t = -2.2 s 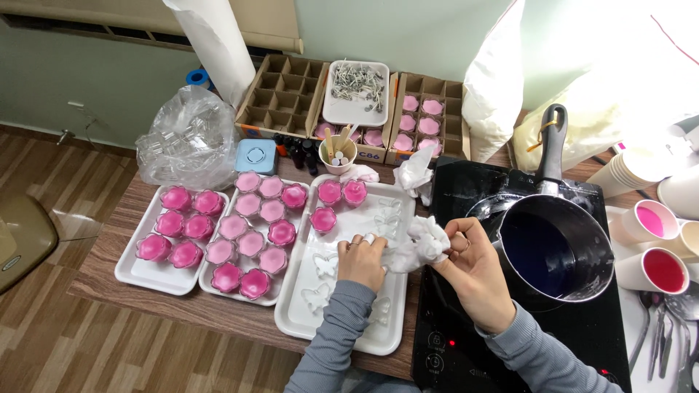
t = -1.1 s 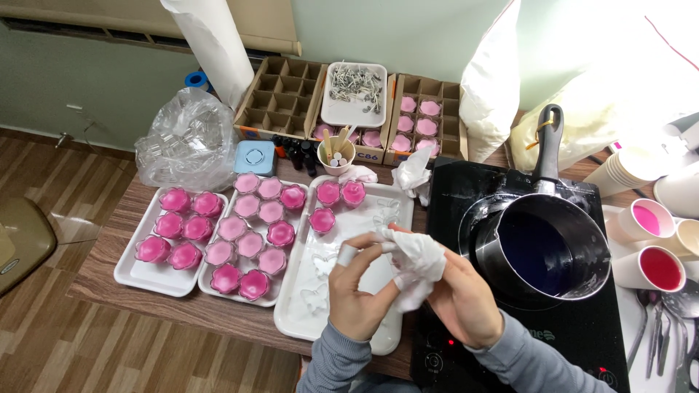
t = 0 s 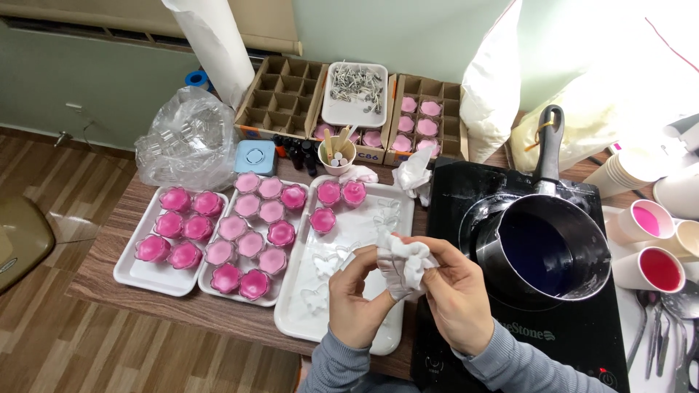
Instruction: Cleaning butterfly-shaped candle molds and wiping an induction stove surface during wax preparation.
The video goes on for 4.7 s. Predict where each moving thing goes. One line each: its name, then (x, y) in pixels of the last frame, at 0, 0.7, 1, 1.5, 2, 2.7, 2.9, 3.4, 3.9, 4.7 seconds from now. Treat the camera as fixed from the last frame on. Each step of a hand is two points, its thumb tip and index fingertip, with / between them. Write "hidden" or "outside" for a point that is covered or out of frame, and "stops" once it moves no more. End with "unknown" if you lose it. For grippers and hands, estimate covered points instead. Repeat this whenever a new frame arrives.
white cleaning wipe: (408, 263) (417, 267) (431, 245) (423, 247) (411, 261) (421, 257) (417, 260) (385, 263) (381, 247) (386, 267)
clear butterfly candle mold: (391, 269) (379, 254) (375, 253) (385, 259) hidden hidden hidden hidden hidden hidden
left hand: (412, 283)/(397, 250) (392, 269)/(380, 248) (379, 266)/(375, 244) (377, 272)/(380, 248) (393, 264)/(392, 244) (357, 292)/(349, 254) (407, 344)/(381, 239) (384, 280)/(385, 263) (378, 270)/(375, 252) (378, 281)/(341, 235)
right hand: (421, 263)/(410, 241) (433, 265)/(420, 251) (454, 247)/(444, 227) (453, 244)/(433, 228) (450, 232)/(404, 234) (454, 232)/(438, 224) (442, 231)/(422, 230) (444, 234)/(432, 207) (410, 276)/(407, 260) (429, 247)/(418, 241)

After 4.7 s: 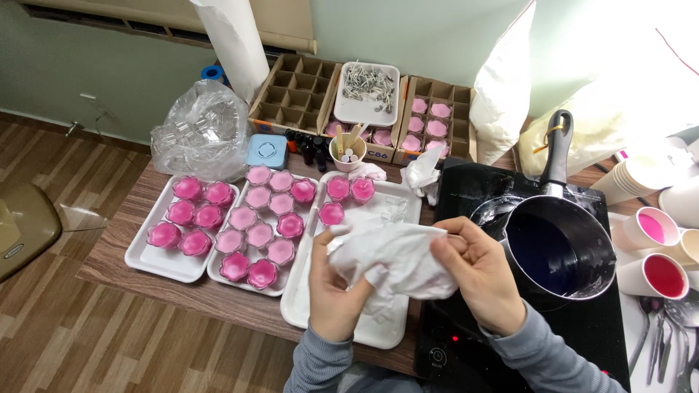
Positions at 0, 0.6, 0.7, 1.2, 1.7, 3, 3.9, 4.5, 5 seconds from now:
white cleaning wipe: (395, 260) (400, 260) (409, 253) (449, 244) (445, 245) (411, 267) (440, 261) (430, 261) (439, 261)
clear butterfly candle mold: hidden hidden hidden (357, 251) (353, 248) (386, 260) (403, 271) (411, 270) (399, 268)
left hand: (387, 273)/(353, 227) (412, 283)/(377, 237) (411, 286)/(382, 243) (364, 266)/(347, 240) (367, 258)/(350, 234) (398, 280)/(378, 234) (406, 290)/(394, 248) (408, 291)/(410, 260) (407, 281)/(395, 257)
right hand: (438, 242)/(427, 236) (419, 265)/(405, 240) (431, 257)/(418, 222) (468, 222)/(455, 202) (462, 227)/(454, 214) (403, 297)/(396, 271) (443, 263)/(431, 256) (418, 260)/(419, 242) (433, 251)/(427, 232)

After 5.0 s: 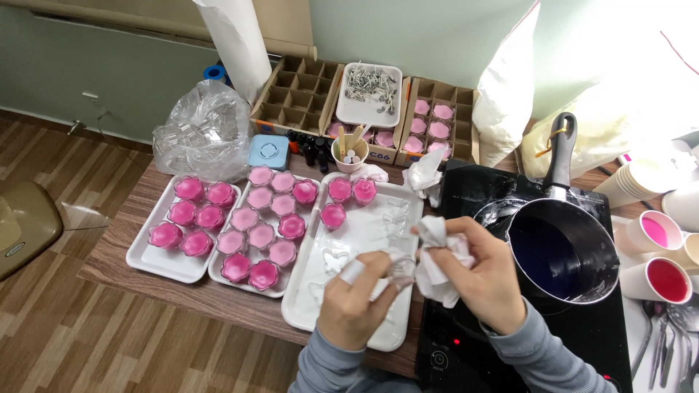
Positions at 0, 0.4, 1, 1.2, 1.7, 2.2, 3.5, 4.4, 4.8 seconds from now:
white cleaning wipe: (440, 262) (423, 272) (424, 270) (417, 268) (421, 252) (417, 262) (423, 287) (405, 249) (404, 256)
clear butterfly candle mold: (401, 269) (394, 274) (387, 264) (391, 270) (381, 250) (394, 260) (397, 253) (390, 254) (384, 254)
left hand: (408, 282)/(397, 257) (393, 283)/(384, 253) (391, 278)/(375, 247) (393, 276)/(382, 250) (389, 271)/(367, 234) (396, 280)/(393, 270) (395, 270)/(388, 259) (394, 271)/(396, 264) (391, 267)/(396, 259)
right hand: (435, 253)/(429, 233) (421, 298)/(404, 277) (420, 288)/(415, 267) (404, 291)/(398, 270) (428, 256)/(420, 236) (413, 260)/(408, 232) (429, 246)/(400, 247) (408, 275)/(399, 245) (409, 279)/(401, 253)

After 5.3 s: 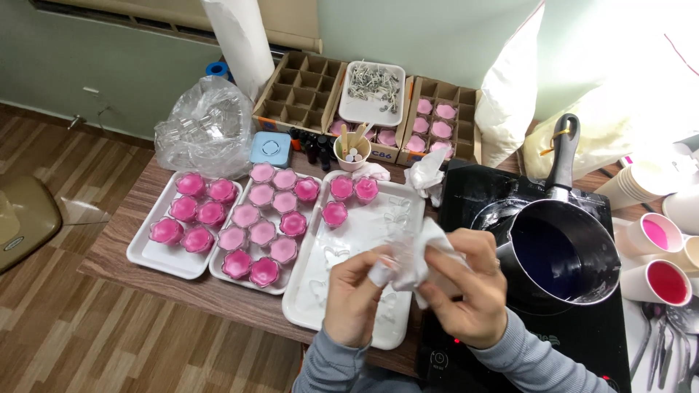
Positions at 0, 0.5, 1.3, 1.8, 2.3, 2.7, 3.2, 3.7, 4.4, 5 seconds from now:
white cleaning wipe: (430, 258) (417, 260) (418, 263) (426, 275) (421, 267) (409, 272) (400, 272) (398, 273) (410, 236) (415, 235)
clear butterfly candle mold: (402, 262) (408, 265) (394, 257) (399, 273) (392, 266) (387, 265) (381, 265) (379, 261) (368, 225) (372, 224)
left hand: (380, 264)/(391, 258) (412, 288)/(410, 277) (401, 275)/(382, 252) (402, 286)/(397, 267) (404, 281)/(382, 249) (392, 277)/(374, 247) (391, 275)/(373, 245) (399, 282)/(378, 243) (373, 244)/(366, 228) (373, 248)/(360, 227)
right hand: (418, 283)/(429, 249) (432, 237)/(398, 238) (406, 267)/(407, 255) (408, 270)/(408, 271) (423, 266)/(413, 258) (404, 281)/(389, 256) (402, 281)/(393, 261) (398, 282)/(399, 273) (412, 247)/(411, 231) (418, 243)/(418, 230)

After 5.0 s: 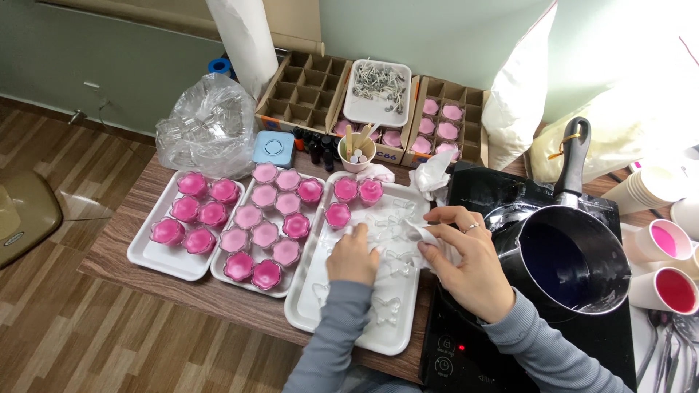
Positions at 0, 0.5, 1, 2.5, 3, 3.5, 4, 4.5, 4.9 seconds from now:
white cleaning wipe: (421, 240) (407, 256) (420, 245) (409, 256) (409, 255) (403, 257) (403, 263) (411, 266) (403, 279)
clear butterfly candle mold: hidden hidden (364, 271) (383, 262) (391, 272) (388, 272) (385, 271) (390, 273) (395, 269)
left hand: (376, 250)/(363, 228) (373, 286)/(356, 250) (371, 289)/(360, 272) (397, 280)/(366, 234) (400, 286)/(380, 241) (399, 287)/(378, 241) (409, 288)/(376, 236) (404, 291)/(377, 241) (401, 287)/(385, 243)
right hand: (423, 248)/(424, 235) (427, 242)/(424, 232) (443, 239)/(437, 224) (406, 284)/(406, 262) (404, 289)/(400, 274) (410, 289)/(405, 274) (398, 300)/(399, 270) (400, 294)/(402, 263) (417, 276)/(414, 246)

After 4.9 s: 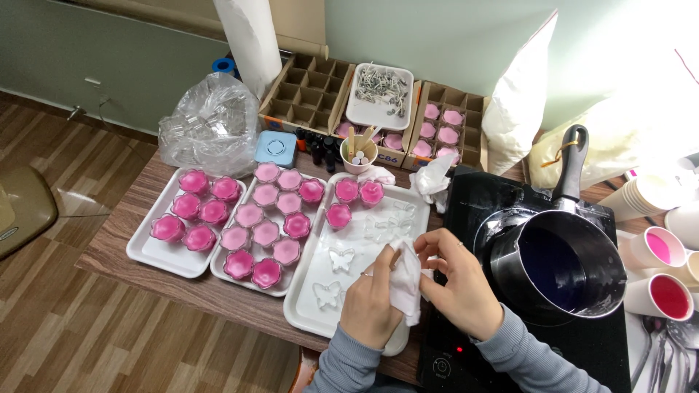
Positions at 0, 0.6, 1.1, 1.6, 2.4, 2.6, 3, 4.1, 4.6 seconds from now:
white cleaning wipe: (405, 279) (410, 275) (413, 275) (400, 268) (421, 274) (413, 271) (414, 270) (413, 273) (407, 283)
clear butterfly candle mold: (398, 269) (399, 269) (400, 266) (381, 264) (388, 262) (385, 258) (387, 255) (390, 257) (394, 278)
left hand: (402, 287)/(388, 243) (396, 290)/(386, 242) (397, 284)/(390, 240) (393, 286)/(362, 234) (386, 280)/(361, 234) (383, 276)/(364, 235) (394, 277)/(374, 233) (409, 276)/(376, 232) (394, 297)/(378, 251)
right hand: (419, 276)/(416, 247) (409, 267)/(408, 242) (407, 266)/(410, 248) (402, 299)/(396, 263) (416, 281)/(422, 248) (409, 281)/(414, 251) (408, 278)/(414, 240) (403, 271)/(398, 242) (402, 279)/(398, 259)

